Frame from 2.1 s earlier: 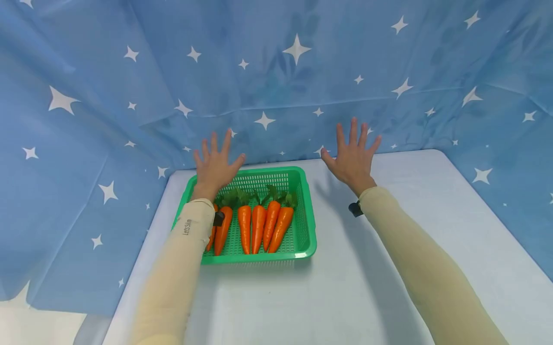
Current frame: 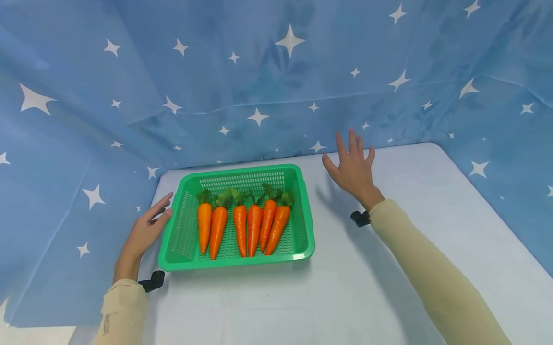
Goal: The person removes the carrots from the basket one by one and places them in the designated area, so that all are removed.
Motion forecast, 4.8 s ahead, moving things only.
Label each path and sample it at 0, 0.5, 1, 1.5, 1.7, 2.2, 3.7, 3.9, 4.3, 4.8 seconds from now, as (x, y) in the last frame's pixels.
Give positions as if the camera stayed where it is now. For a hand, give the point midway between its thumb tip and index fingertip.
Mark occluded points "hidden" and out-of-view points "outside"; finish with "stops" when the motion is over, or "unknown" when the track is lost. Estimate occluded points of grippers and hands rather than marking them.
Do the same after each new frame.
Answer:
orange carrot with green leaves: (278, 227) (278, 227) (278, 227) (278, 227) (278, 227) (278, 229) (270, 218) (268, 214) (270, 202) (284, 193)
right hand: (335, 144) (333, 148) (311, 152) (279, 176) (274, 187) (273, 209) (267, 202) (265, 199) (264, 187) (279, 176)

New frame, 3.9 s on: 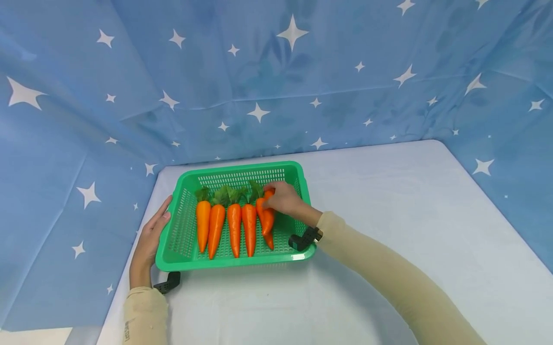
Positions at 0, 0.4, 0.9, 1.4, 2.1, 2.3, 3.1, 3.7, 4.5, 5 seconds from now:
orange carrot with green leaves: (269, 213) (270, 200) (286, 192) (308, 188) (332, 201) (332, 206) (333, 213) (337, 210) (327, 207) (327, 207)
right hand: (266, 197) (265, 185) (280, 175) (304, 172) (330, 186) (330, 192) (330, 200) (334, 195) (339, 164) (325, 155)

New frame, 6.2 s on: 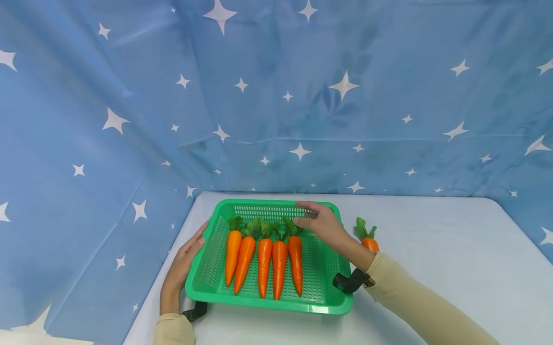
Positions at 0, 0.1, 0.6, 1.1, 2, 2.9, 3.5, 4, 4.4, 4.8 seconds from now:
orange carrot with green leaves: (296, 262) (296, 262) (296, 262) (296, 266) (290, 262) (286, 249) (297, 242) (313, 240) (329, 239) (350, 240)
right hand: (299, 212) (297, 215) (287, 229) (290, 243) (287, 244) (286, 231) (295, 221) (312, 218) (328, 216) (350, 216)

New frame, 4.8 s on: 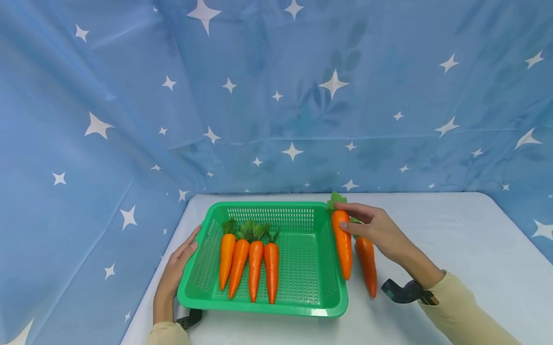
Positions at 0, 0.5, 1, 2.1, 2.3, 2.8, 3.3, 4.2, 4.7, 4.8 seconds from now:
orange carrot with green leaves: (343, 241) (376, 246) (397, 252) (388, 261) (387, 261) (388, 265) (389, 266) (383, 257) stops
right hand: (343, 216) (371, 218) (395, 226) (385, 242) (384, 242) (384, 243) (385, 240) (393, 202) (368, 191) (362, 190)

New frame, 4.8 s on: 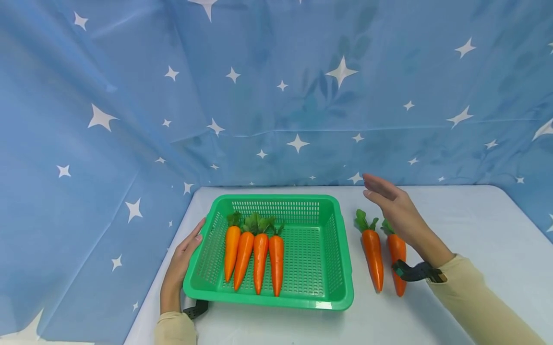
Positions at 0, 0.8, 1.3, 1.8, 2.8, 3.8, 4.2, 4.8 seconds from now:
orange carrot with green leaves: (276, 263) (276, 263) (276, 263) (276, 263) (280, 265) (279, 263) (275, 260) (267, 252)
right hand: (369, 183) (315, 185) (284, 200) (272, 212) (269, 239) (273, 247) (271, 242) (263, 233)

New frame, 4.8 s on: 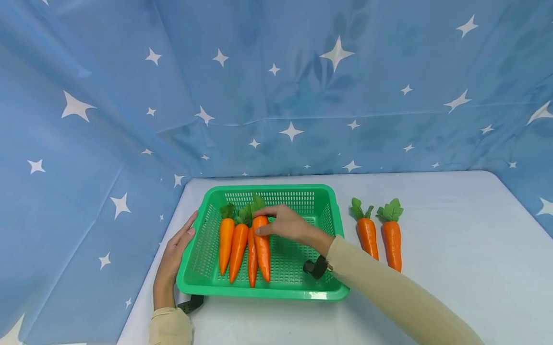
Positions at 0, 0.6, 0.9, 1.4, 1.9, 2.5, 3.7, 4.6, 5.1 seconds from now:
orange carrot with green leaves: (262, 245) (266, 241) (275, 237) (299, 236) (324, 234) (360, 233) (425, 248) (424, 254) (419, 257)
right hand: (257, 226) (261, 219) (271, 216) (294, 211) (321, 207) (360, 205) (423, 219) (421, 224) (419, 227)

